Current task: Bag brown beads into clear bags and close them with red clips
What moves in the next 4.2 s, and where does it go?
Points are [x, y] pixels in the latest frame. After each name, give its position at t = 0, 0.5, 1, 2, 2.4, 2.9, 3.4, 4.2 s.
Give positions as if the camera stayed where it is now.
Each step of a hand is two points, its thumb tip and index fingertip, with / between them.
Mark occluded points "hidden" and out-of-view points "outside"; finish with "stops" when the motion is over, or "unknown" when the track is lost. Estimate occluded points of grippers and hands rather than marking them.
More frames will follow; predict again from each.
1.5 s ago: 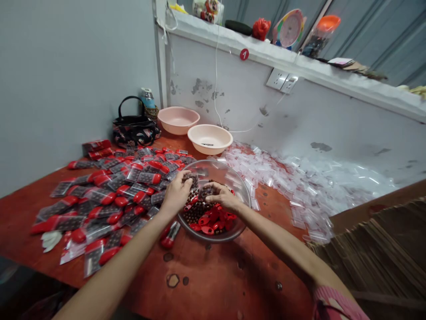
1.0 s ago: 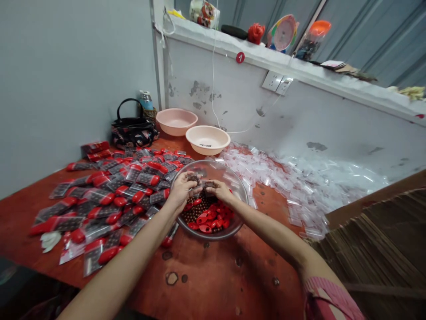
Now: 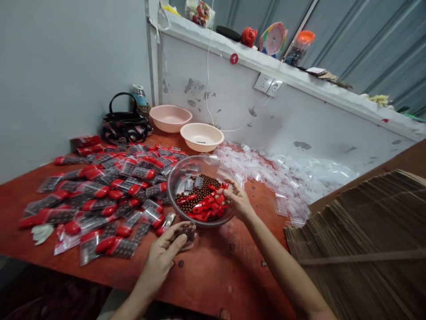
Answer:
small clear bead bag: [186, 234] [180, 261] [173, 285] [171, 258] [163, 252] [170, 252] [169, 245] [180, 228]
red plastic clip: [222, 190] [193, 253] [195, 293] [184, 240] [187, 241] [193, 240] [189, 240] [189, 219]
left hand: [186, 235]/[189, 222] [178, 262]/[184, 248] [171, 289]/[180, 267] [170, 262]/[176, 245] [164, 262]/[171, 241] [165, 255]/[172, 238] [165, 252]/[172, 235] [175, 235]/[182, 220]
right hand: [226, 190]/[226, 181] [200, 254]/[202, 248] [187, 279]/[185, 264] [192, 243]/[183, 231] [193, 244]/[186, 232] [197, 244]/[190, 232] [195, 245]/[186, 233] [195, 222]/[185, 213]

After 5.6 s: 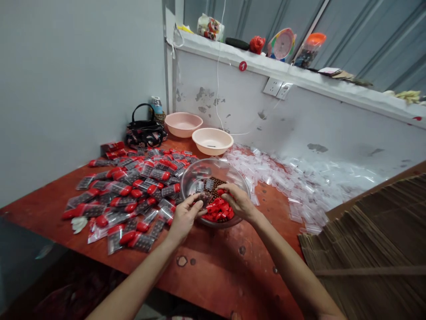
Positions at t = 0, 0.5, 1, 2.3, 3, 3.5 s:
small clear bead bag: [202, 199] [204, 200] [205, 199] [206, 208] [193, 206] [195, 220]
red plastic clip: [220, 192] [212, 200] hidden [212, 204] [200, 200] [203, 217]
left hand: [203, 202]/[204, 194] [204, 203]/[208, 195] [204, 202]/[206, 194] [205, 212]/[211, 203] [196, 209]/[198, 199] [195, 224]/[202, 214]
right hand: [223, 196]/[216, 189] [214, 202]/[207, 197] [219, 199]/[212, 192] [215, 209]/[210, 202] [213, 200]/[206, 186] [208, 216]/[198, 214]

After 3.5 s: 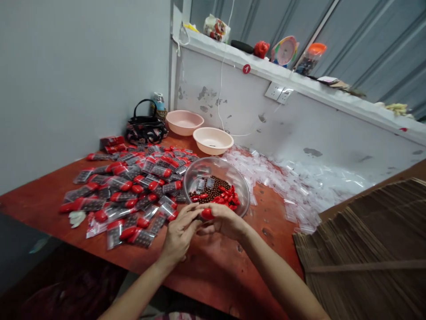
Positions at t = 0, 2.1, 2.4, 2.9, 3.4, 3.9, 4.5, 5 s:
small clear bead bag: [210, 183] [207, 173] [219, 177] [218, 184] [201, 195] [209, 197] [206, 204] [201, 192]
red plastic clip: hidden hidden hidden hidden hidden [224, 186] [212, 202] [209, 191]
left hand: [198, 220]/[205, 210] [198, 203]/[181, 185] [197, 201]/[179, 184] [199, 189]/[196, 173] [198, 192]/[200, 189] [208, 201]/[212, 195] [209, 206]/[214, 199] [206, 196]/[208, 188]
right hand: [212, 212]/[202, 210] [207, 183]/[203, 172] [222, 187]/[215, 174] [219, 189]/[217, 184] [222, 197]/[227, 195] [227, 189]/[223, 185] [216, 206]/[214, 203] [223, 199]/[221, 184]

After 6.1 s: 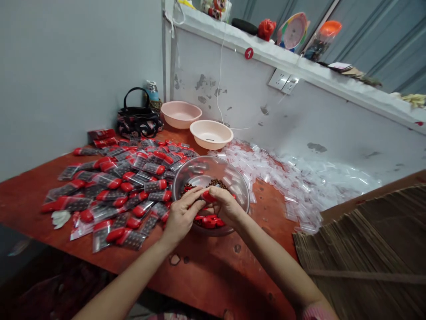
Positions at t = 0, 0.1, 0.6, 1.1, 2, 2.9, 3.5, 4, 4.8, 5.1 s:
small clear bead bag: [199, 199] [194, 191] [148, 170] [155, 162] [155, 162] [155, 162] [155, 162] [155, 162] hidden hidden
red plastic clip: [208, 196] [204, 189] [158, 169] [162, 167] [162, 167] [162, 167] hidden hidden hidden hidden
small clear bead bag: hidden hidden hidden hidden [203, 190] [211, 197] [186, 190] [186, 192] [205, 196] [206, 202]
red plastic clip: hidden hidden hidden hidden hidden [205, 181] [205, 181] [202, 175] [216, 187] [225, 194]
left hand: [204, 201]/[208, 190] [198, 194]/[200, 183] [156, 170]/[152, 159] [189, 204]/[175, 186] [188, 202]/[169, 183] [206, 201]/[209, 192] [186, 191]/[186, 183] [186, 192]/[187, 186] [207, 197]/[207, 191] [208, 206]/[210, 198]
right hand: [210, 190]/[202, 194] [215, 179]/[206, 183] [211, 187]/[221, 186] [221, 182]/[220, 180] [198, 199]/[192, 188] [216, 205]/[210, 198] [214, 187]/[214, 186] [204, 178]/[203, 180] [214, 204]/[210, 194] [224, 199]/[221, 187]

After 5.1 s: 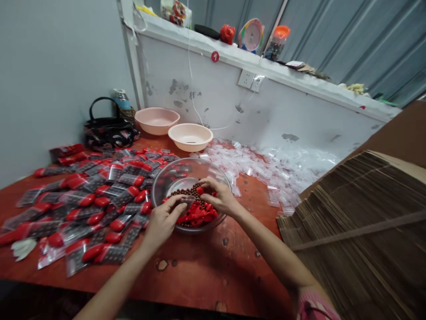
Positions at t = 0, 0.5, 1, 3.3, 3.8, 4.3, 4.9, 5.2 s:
red plastic clip: [200, 190] [186, 204] [183, 198] hidden hidden hidden hidden hidden
small clear bead bag: hidden hidden hidden [241, 191] [199, 184] [193, 192] [187, 190] [182, 195]
left hand: [187, 205]/[190, 197] [183, 209]/[188, 200] [182, 203]/[184, 194] [177, 201]/[159, 187] [167, 193]/[159, 171] [160, 187]/[152, 173] [157, 207]/[144, 189] [157, 206]/[144, 189]
right hand: [203, 195]/[199, 184] [194, 207]/[187, 201] [191, 204]/[186, 191] [247, 189]/[244, 189] [200, 193]/[200, 190] [198, 195]/[193, 196] [191, 195]/[188, 194] [179, 202]/[174, 194]

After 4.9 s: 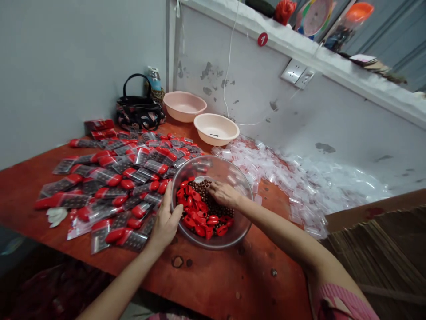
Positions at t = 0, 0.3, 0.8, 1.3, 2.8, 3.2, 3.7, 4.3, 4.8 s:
small clear bead bag: [208, 188] [205, 193] [215, 193] [214, 199] [208, 202] [208, 205] [201, 199] [205, 207] [185, 176]
red plastic clip: hidden hidden hidden hidden [216, 199] [213, 201] [211, 195] [212, 203] [196, 173]
left hand: [182, 203]/[170, 181] [182, 202]/[171, 181] [209, 203]/[210, 185] [215, 205]/[217, 193] [207, 204]/[210, 194] [207, 210]/[213, 200] [204, 201]/[206, 190] [207, 207]/[215, 197] [191, 182]/[188, 170]
right hand: [213, 193]/[208, 192] [201, 200]/[197, 190] [220, 204]/[215, 187] [223, 202]/[217, 191] [219, 205]/[213, 195] [217, 209]/[212, 202] [234, 198]/[227, 193] [217, 202]/[210, 200] [260, 190]/[255, 186]

